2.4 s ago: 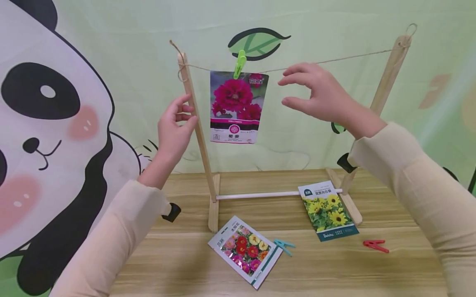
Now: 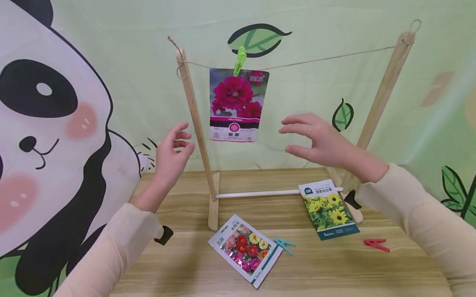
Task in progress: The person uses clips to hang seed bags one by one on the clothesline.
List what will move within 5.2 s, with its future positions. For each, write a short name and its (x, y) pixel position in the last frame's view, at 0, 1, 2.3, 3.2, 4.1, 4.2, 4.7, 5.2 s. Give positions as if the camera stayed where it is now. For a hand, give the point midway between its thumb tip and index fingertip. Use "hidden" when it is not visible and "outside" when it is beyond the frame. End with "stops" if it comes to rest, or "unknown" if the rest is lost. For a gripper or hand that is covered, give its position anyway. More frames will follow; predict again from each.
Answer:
left hand: (193, 134) (196, 150) (203, 168) (205, 181) (206, 188) (206, 189) (207, 194) (210, 200)
right hand: (277, 142) (274, 166) (273, 181) (274, 190) (275, 197) (275, 198) (275, 203) (277, 209)

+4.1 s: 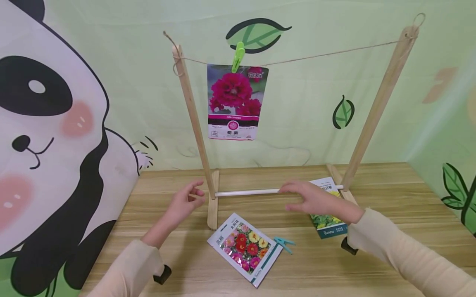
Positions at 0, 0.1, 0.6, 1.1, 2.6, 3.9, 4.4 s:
left hand: (205, 187) (205, 188) (206, 193) (209, 199) (212, 216) (215, 224) (214, 226)
right hand: (274, 196) (274, 197) (275, 202) (276, 208) (279, 223) (280, 233) (280, 235)

